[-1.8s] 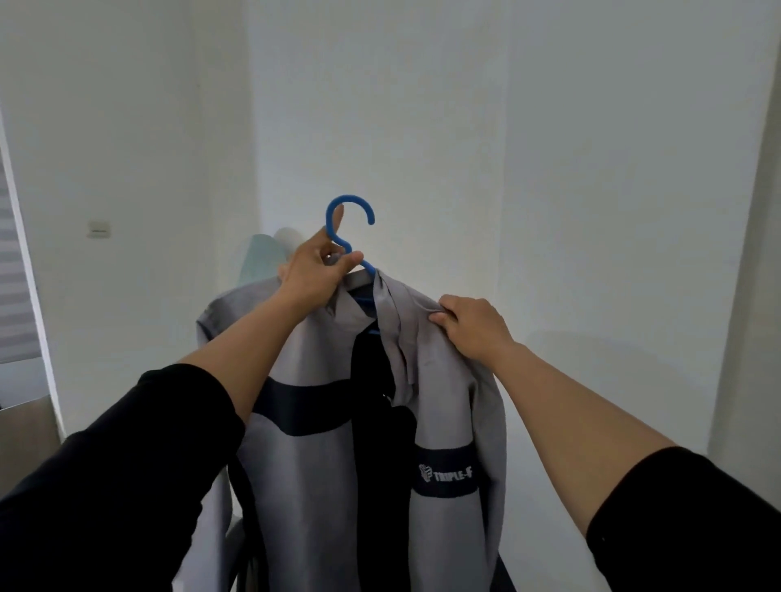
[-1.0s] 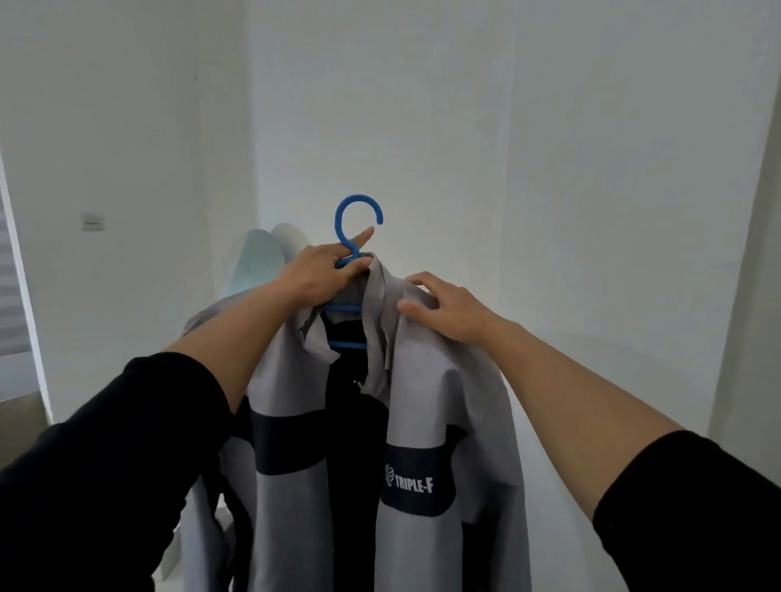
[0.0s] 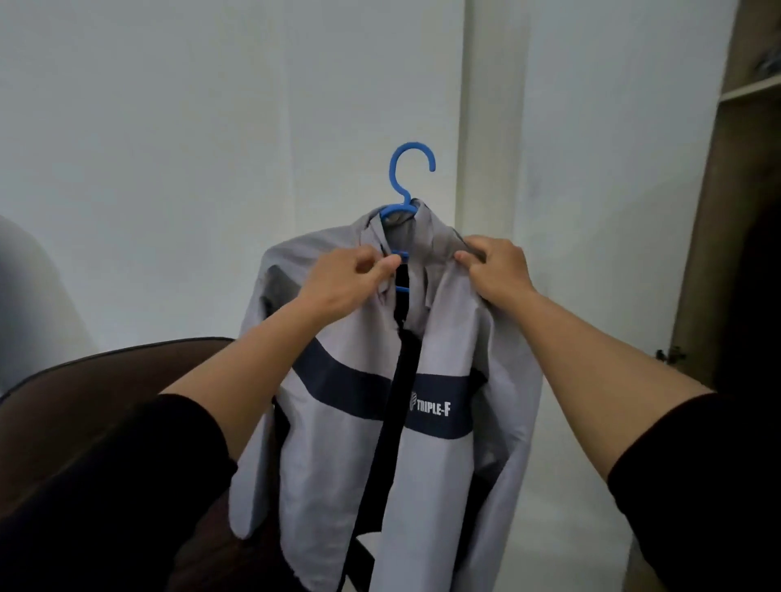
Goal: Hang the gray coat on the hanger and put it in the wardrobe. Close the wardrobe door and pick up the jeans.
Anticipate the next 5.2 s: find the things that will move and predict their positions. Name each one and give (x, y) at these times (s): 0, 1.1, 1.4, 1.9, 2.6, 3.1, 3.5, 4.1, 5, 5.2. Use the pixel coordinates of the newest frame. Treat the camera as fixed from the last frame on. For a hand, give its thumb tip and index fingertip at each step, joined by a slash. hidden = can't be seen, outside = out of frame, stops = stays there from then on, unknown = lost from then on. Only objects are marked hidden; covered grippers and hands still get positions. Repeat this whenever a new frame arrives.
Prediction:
gray jacket with dark stripe: (390, 397) (631, 362) (650, 329) (709, 317) outside outside outside outside stops
blue plastic hanger: (405, 207) (706, 203) (728, 181) (776, 170) outside outside outside outside stops
white wardrobe door: (598, 281) (598, 281) (598, 281) (598, 281) (598, 281) (598, 281) (598, 281) (598, 281) (598, 281) (556, 221)
left hand: (396, 256)/(380, 278) (613, 260)/(653, 200) (636, 234)/(657, 181) (660, 235)/(675, 198) outside outside outside (700, 237)/(701, 209) (503, 247)/(509, 223) (502, 247)/(515, 232)
right hand: (459, 253)/(457, 260) (681, 274)/(696, 207) (715, 248)/(735, 188) outside outside outside outside outside (538, 319)/(516, 293) (530, 314)/(509, 293)

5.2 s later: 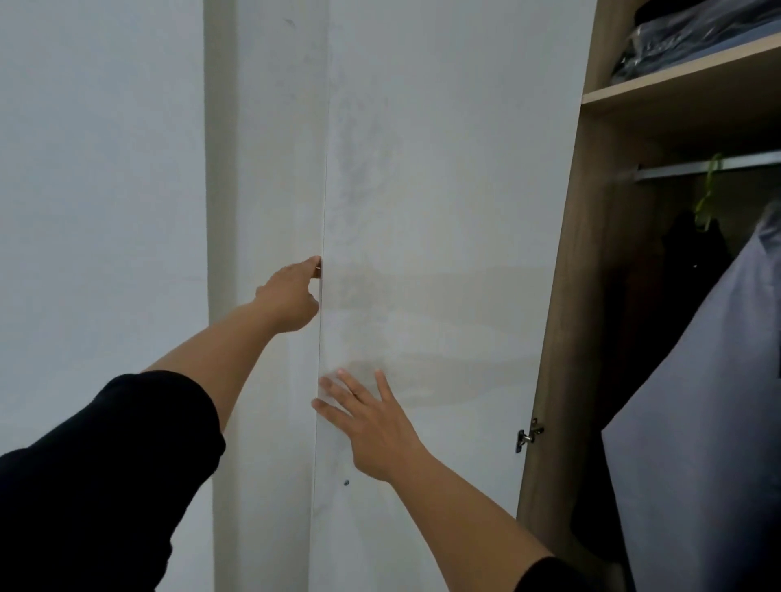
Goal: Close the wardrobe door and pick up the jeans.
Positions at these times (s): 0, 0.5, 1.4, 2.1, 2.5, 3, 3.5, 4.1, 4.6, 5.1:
white wardrobe door: (433, 293) (542, 388) outside hidden hidden hidden hidden hidden hidden hidden
left hand: (300, 297)/(327, 268) (396, 309)/(425, 283) outside unknown
right hand: (356, 429)/(316, 388) (487, 547)/(412, 496) outside unknown

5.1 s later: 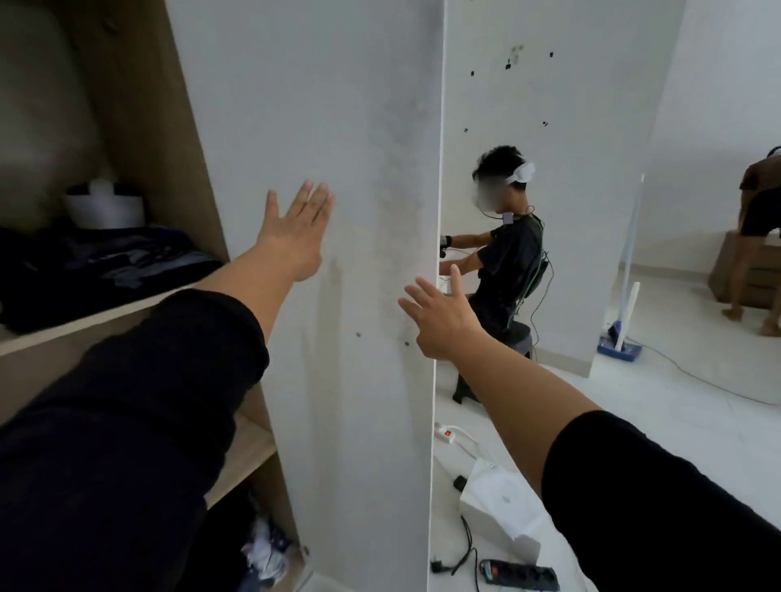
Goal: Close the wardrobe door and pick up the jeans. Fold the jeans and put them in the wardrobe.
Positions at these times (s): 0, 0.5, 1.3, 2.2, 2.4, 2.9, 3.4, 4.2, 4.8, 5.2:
left hand: (313, 247)/(323, 191) outside unknown
right hand: (418, 328)/(400, 291) (200, 354)/(178, 299) unknown

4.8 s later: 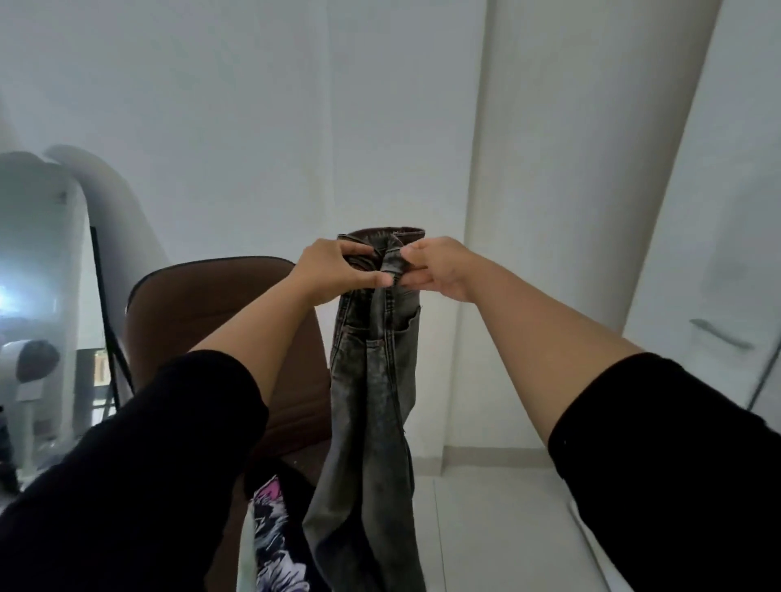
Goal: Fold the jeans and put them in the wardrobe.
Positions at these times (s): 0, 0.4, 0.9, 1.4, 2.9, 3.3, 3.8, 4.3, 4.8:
dark gray jeans: (372, 415) (433, 397) (469, 361) (460, 331) (442, 311) (477, 372) (487, 387) (487, 394) (489, 404)
left hand: (396, 280)/(376, 253) (444, 261)/(433, 216) (418, 212)/(439, 192) (396, 158)/(338, 174) (381, 131)/(375, 111) (426, 259)/(386, 250) (452, 274)/(419, 241) (449, 227)/(454, 213) (439, 252)/(433, 224)
right hand: (401, 252)/(393, 258) (473, 216)/(448, 225) (532, 234)/(550, 230) (489, 224)/(489, 220) (470, 235)/(463, 212) (490, 241)/(476, 226) (560, 267)/(540, 249) (533, 270)/(578, 243) (493, 294)/(507, 244)

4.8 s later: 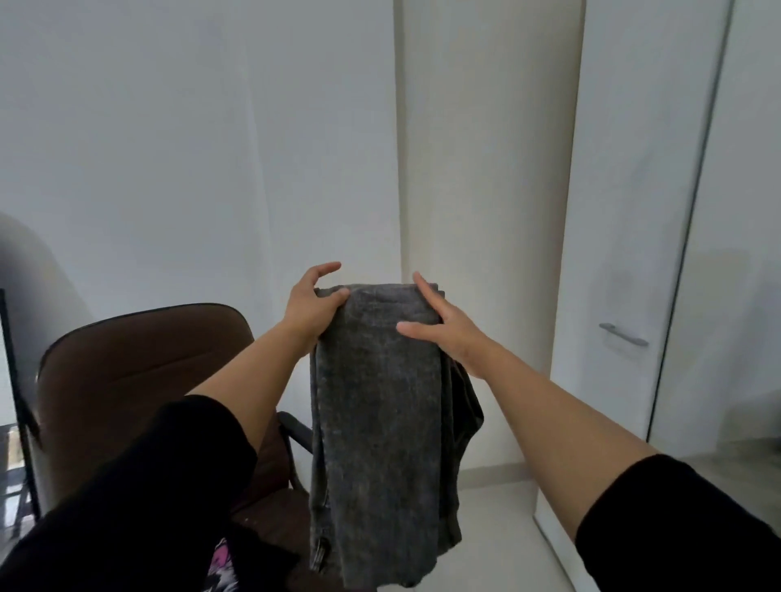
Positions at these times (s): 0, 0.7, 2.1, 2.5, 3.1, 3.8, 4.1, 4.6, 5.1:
dark gray jeans: (384, 427) (338, 472) (250, 523) (264, 579) outside (289, 523) (365, 459) (598, 475) outside
left hand: (348, 289)/(342, 264) (323, 321)/(292, 296) (227, 463)/(226, 455) (233, 567)/outside outside (272, 523)/(243, 493) (347, 457)/(315, 415) (567, 475)/(532, 390) outside
right hand: (398, 323)/(409, 276) (372, 332)/(365, 305) (267, 452)/(268, 438) (280, 582)/(277, 587) outside/(308, 571) (291, 526)/(318, 478) (367, 464)/(401, 419) (596, 485)/(679, 454) outside

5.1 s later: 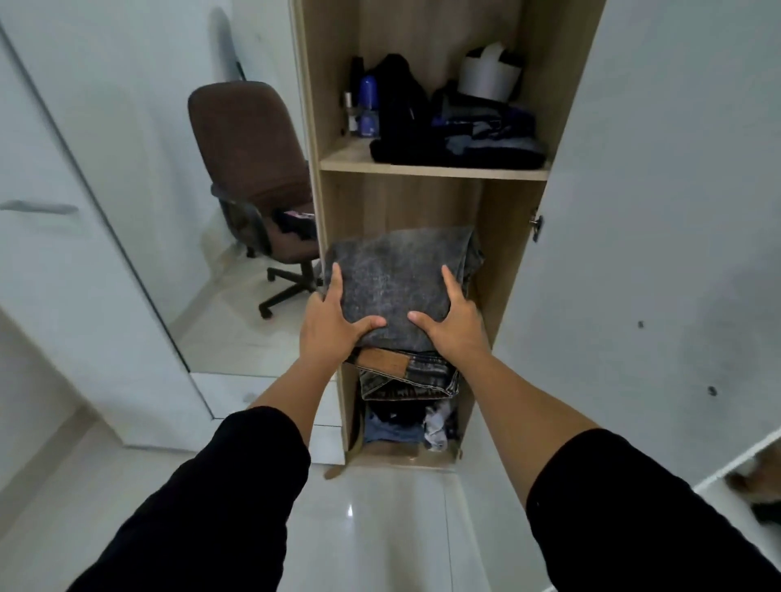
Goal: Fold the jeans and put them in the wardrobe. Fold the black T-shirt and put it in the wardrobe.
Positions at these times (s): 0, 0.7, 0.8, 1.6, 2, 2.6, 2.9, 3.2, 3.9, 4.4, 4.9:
dark gray jeans: (397, 305) (417, 277) (418, 276) (417, 276) (417, 277) (420, 272) (420, 272) (420, 272) (420, 272) hidden hidden
left hand: (389, 313)/(332, 261) (412, 289)/(379, 256) (411, 293)/(379, 261) (414, 283)/(389, 262) (397, 274)/(387, 268) (372, 316)/(381, 302) (374, 287)/(386, 277) (360, 234)/(374, 228) (78, 285)/(100, 261) unknown
right hand: (408, 307)/(447, 262) (426, 286)/(451, 257) (425, 289)/(450, 261) (424, 280)/(440, 266) (425, 280)/(441, 270) (427, 315)/(434, 308) (426, 288)/(433, 285) (426, 247)/(431, 247) (254, 244)/(248, 242) outside unknown

